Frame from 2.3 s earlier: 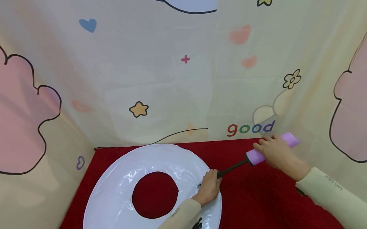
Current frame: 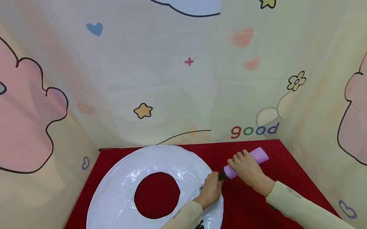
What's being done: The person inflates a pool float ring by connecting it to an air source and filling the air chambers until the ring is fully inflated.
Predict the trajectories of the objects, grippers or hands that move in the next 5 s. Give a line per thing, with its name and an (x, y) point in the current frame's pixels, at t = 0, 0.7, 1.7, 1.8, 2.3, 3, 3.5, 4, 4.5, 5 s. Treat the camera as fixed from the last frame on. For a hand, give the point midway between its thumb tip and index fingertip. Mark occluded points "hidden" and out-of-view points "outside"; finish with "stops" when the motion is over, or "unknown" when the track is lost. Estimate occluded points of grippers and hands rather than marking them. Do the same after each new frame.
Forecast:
purple hand air pump: (240, 166) (261, 156) (259, 155) (255, 158) (235, 176) (245, 171) (237, 180) (249, 169) (232, 177) (250, 168)
right hand: (236, 164) (260, 154) (259, 149) (255, 152) (235, 169) (251, 163) (242, 173) (255, 163) (237, 169) (253, 160)

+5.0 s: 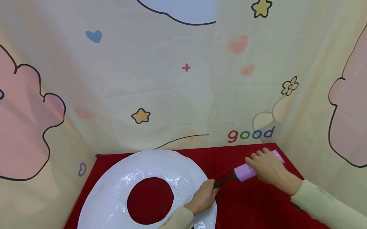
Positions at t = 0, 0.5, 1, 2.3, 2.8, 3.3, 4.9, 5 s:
purple hand air pump: (247, 171) (229, 178) (247, 167) (227, 175) (241, 170) (226, 175) (249, 162) (247, 165)
white inflatable pool ring: (149, 200) (147, 199) (147, 199) (145, 198) (144, 197) (142, 197) stops
left hand: (216, 183) (214, 182) (214, 181) (213, 182) (211, 182) stops
right hand: (250, 163) (234, 170) (250, 160) (232, 168) (247, 162) (231, 167) (247, 158) (246, 160)

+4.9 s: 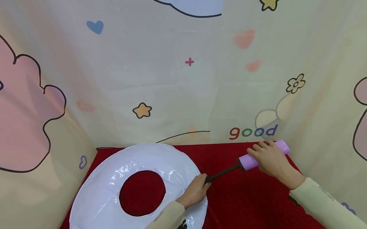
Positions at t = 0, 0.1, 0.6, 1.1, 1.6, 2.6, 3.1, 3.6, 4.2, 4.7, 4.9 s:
purple hand air pump: (251, 161) (249, 163) (223, 178) (251, 165) (222, 179) (224, 182) (243, 175) (229, 180) (234, 178) (233, 179) (251, 169)
right hand: (249, 157) (247, 159) (224, 173) unknown

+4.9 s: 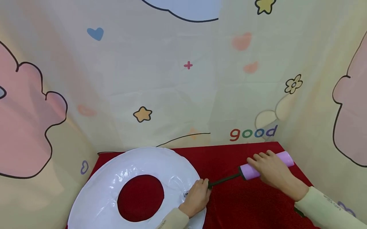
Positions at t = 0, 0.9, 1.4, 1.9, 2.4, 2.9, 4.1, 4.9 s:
purple hand air pump: (252, 170) (253, 169) (227, 179) (254, 168) (224, 176) (253, 168) (233, 175) (246, 169)
right hand: (250, 165) (251, 166) (229, 172) (253, 164) (226, 170) (251, 163) (235, 170) unknown

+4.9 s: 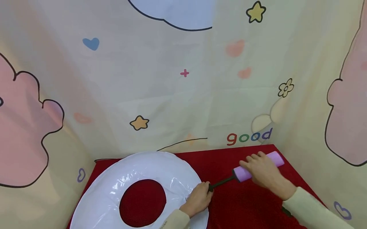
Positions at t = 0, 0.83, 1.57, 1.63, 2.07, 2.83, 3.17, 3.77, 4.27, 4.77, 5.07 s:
purple hand air pump: (245, 172) (248, 170) (244, 171) (247, 170) (226, 184) (225, 183) (231, 179) (228, 181) (251, 170) (225, 185) (240, 175)

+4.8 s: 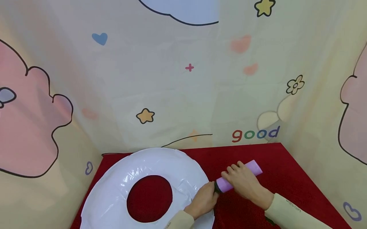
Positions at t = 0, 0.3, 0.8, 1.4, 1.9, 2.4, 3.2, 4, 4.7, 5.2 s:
purple hand air pump: (229, 182) (245, 173) (229, 179) (253, 166) (228, 179) (237, 178) (245, 170) (245, 169) (246, 169) (228, 176)
white inflatable pool ring: (148, 198) (143, 197) (148, 198) (141, 195) (144, 196) (147, 196) (140, 196) (136, 196) (135, 195) (147, 196)
left hand: (217, 186) (213, 186) (218, 181) (210, 184) (213, 183) (216, 185) (211, 182) (207, 184) (206, 184) (216, 180)
right hand: (230, 176) (246, 168) (230, 171) (252, 162) (230, 173) (239, 171) (244, 166) (243, 166) (245, 165) (231, 169)

